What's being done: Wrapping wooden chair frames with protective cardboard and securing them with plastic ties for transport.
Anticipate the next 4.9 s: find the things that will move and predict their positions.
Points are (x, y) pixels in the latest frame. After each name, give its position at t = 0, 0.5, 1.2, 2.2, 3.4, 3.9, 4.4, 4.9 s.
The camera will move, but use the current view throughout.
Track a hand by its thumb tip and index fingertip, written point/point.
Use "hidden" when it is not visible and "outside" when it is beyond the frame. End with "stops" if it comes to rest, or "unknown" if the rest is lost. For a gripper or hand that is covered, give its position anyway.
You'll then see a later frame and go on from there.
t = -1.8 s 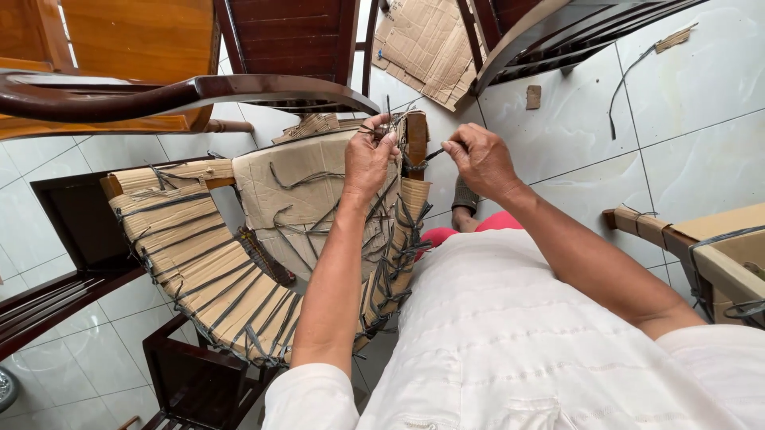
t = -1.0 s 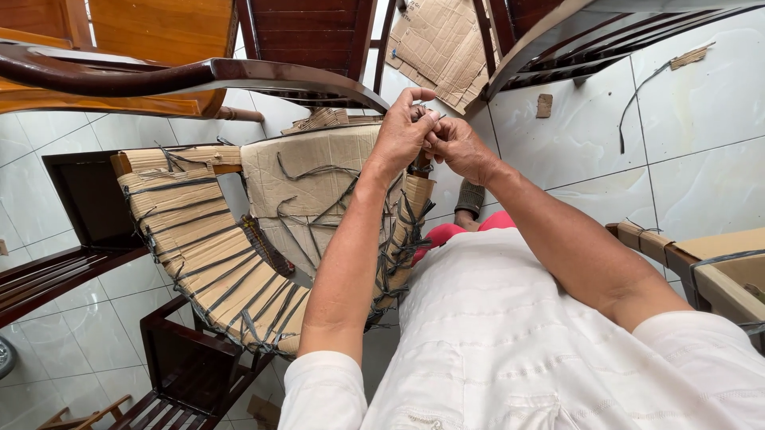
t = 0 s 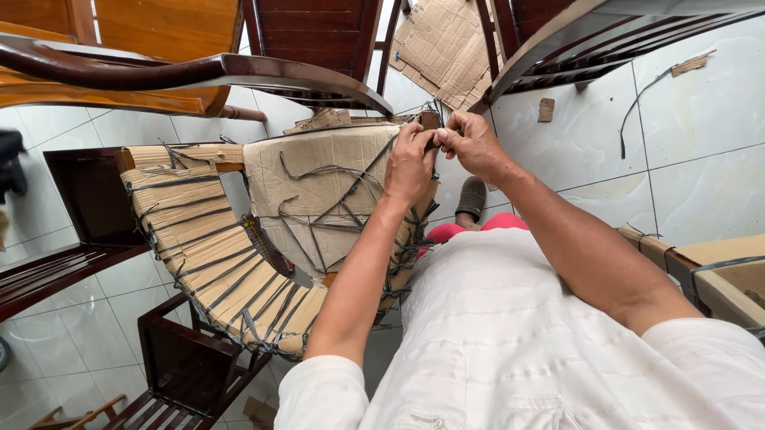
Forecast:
left hand: (432, 151)/(433, 137) (437, 137)/(437, 140) (435, 136)/(437, 154) (427, 135)/(428, 153) (433, 153)/(415, 143) (435, 158)/(426, 159) (423, 143)/(425, 161) (423, 136)/(434, 146)
right hand: (435, 131)/(441, 140) (458, 135)/(467, 142) (437, 133)/(433, 132) (431, 148)/(432, 141) (433, 156)/(432, 160) (436, 150)/(436, 156) (437, 146)/(439, 155) (446, 146)/(447, 159)

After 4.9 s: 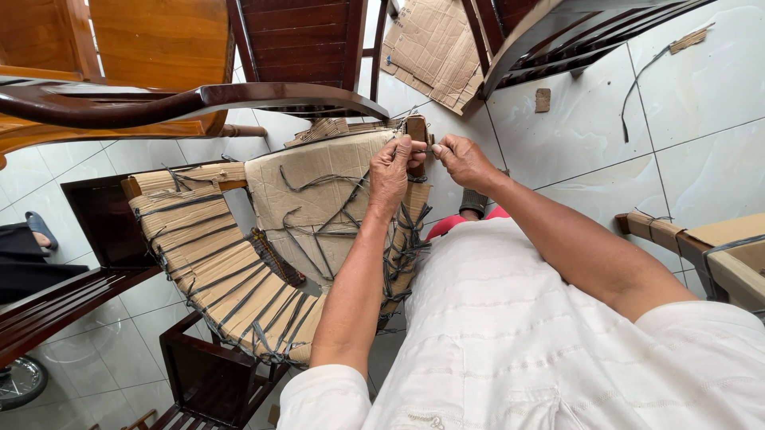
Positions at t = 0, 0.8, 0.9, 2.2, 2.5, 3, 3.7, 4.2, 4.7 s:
left hand: (408, 136)/(420, 145) (430, 150)/(430, 149) (429, 148)/(428, 147) (426, 150)/(425, 147) (422, 151)/(425, 150) (413, 149)/(421, 144) (406, 150)/(406, 139) (371, 187)/(364, 182) (344, 284)/(339, 283)
right hand: (436, 144)/(438, 156) (435, 146)/(422, 130) (433, 146)/(423, 136) (434, 142)/(424, 145) (425, 140)/(413, 141) (423, 143)/(417, 142) (432, 141)/(428, 138) (455, 138)/(445, 124) (473, 155)/(465, 145)

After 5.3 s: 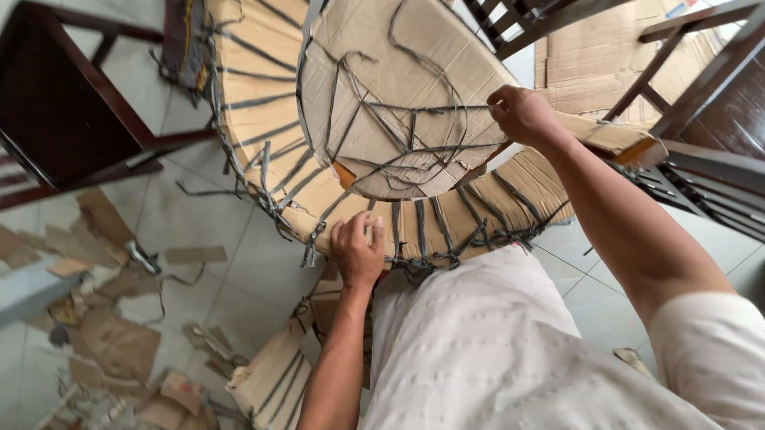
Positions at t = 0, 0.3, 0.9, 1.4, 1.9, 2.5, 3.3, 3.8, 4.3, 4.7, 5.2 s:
dark grey plastic tie: (445, 79) (445, 79) (443, 94) (443, 96) (364, 216) (387, 187) (323, 193) (360, 177) (361, 193) (355, 189) (337, 256)
left hand: (379, 222)/(372, 217) (377, 218)/(370, 214) (375, 216)/(369, 212) (373, 223)/(368, 213) (347, 190)/(363, 206) (191, 152)/(216, 161) (237, 220)/(251, 216) (282, 243)/(294, 238) (325, 239)/(332, 246) (308, 277)/(308, 287) (303, 273)/(316, 265)
right hand: (494, 108)/(490, 109) (477, 105)/(462, 97) (448, 104)/(453, 101) (428, 48)/(422, 65) (367, 234)/(370, 236) (520, 208)/(512, 216) (378, 169)/(381, 182) (386, 185)/(391, 188) (366, 196)/(374, 198) (379, 160)/(390, 172) (344, 249)/(349, 245)

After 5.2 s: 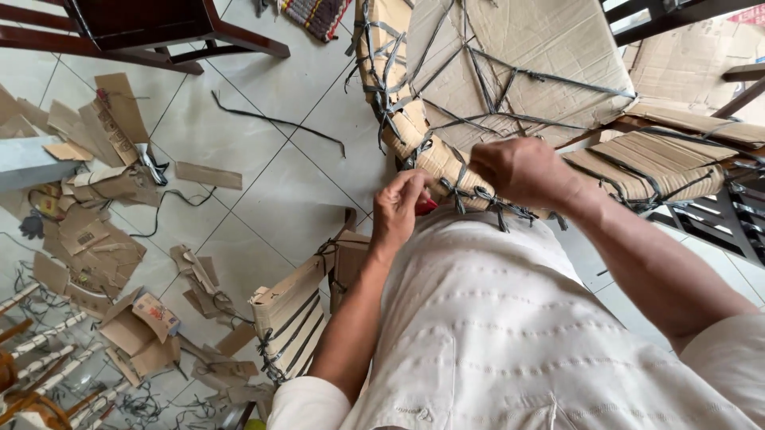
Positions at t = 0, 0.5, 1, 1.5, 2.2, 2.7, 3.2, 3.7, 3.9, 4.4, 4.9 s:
dark grey plastic tie: (445, 179) (442, 162) (415, 165) (434, 168) (424, 166) (427, 171) (442, 167) stops
left hand: (423, 180)/(433, 178) (438, 164)/(448, 165) (422, 163)/(431, 163) (427, 160)/(441, 165) (433, 177)/(433, 175) (441, 192)/(444, 184) (418, 201)/(425, 195) (388, 87)/(340, 79) (391, 79)/(355, 65) (393, 61)/(362, 48) (390, 69)/(359, 56)
right hand: (475, 165)/(474, 166) (463, 129)/(444, 121) (438, 162)/(433, 162) (461, 167)/(461, 169) (445, 162)/(430, 156) (422, 167)/(424, 174) (443, 139)/(448, 146) (498, 109)/(495, 108) (489, 123)/(470, 114) (469, 114)/(455, 98) (512, 68)/(498, 67)

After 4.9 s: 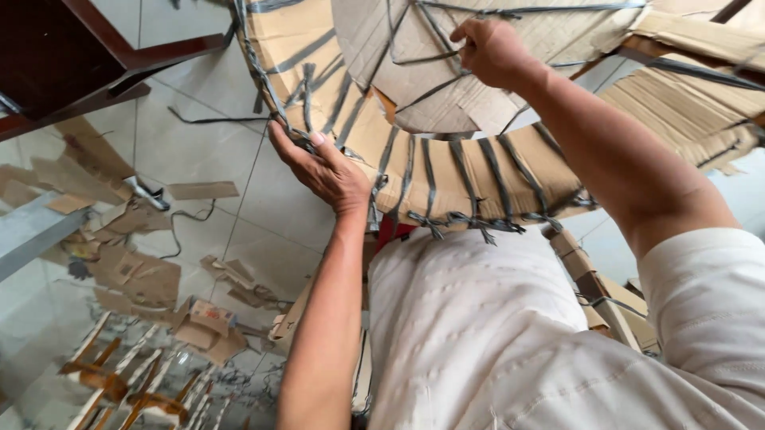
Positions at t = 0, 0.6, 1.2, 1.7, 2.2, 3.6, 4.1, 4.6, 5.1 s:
dark grey plastic tie: (440, 56) (510, 124) (515, 119) (514, 113) (529, 115) (541, 162) (579, 147) (594, 191) (589, 195)
left hand: (311, 138)/(273, 126) (296, 184)/(268, 169) (507, 192)/(502, 194) (539, 170)/(535, 171) (535, 156)/(516, 145) (552, 284)/(546, 285) (595, 220)/(587, 205) (590, 185)/(589, 174) (597, 195)/(598, 188)
right hand: (470, 46)/(453, 45) (539, 119)/(527, 126) (544, 104)/(541, 110) (541, 100)/(536, 105) (545, 87)/(540, 86) (576, 83)/(595, 72) (593, 111)/(597, 112) (599, 202)/(611, 202) (586, 202)/(563, 214)

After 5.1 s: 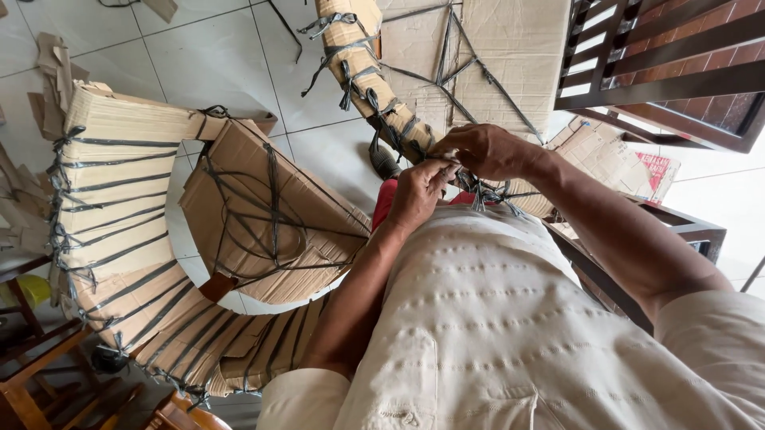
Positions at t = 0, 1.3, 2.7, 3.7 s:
left hand: (459, 164)/(461, 165) (459, 183)/(447, 179) (361, 334)/(367, 323) (320, 351)/(319, 354)
right hand: (453, 152)/(434, 154) (447, 168)/(449, 174) (347, 282)/(337, 284) (347, 277)/(340, 266)

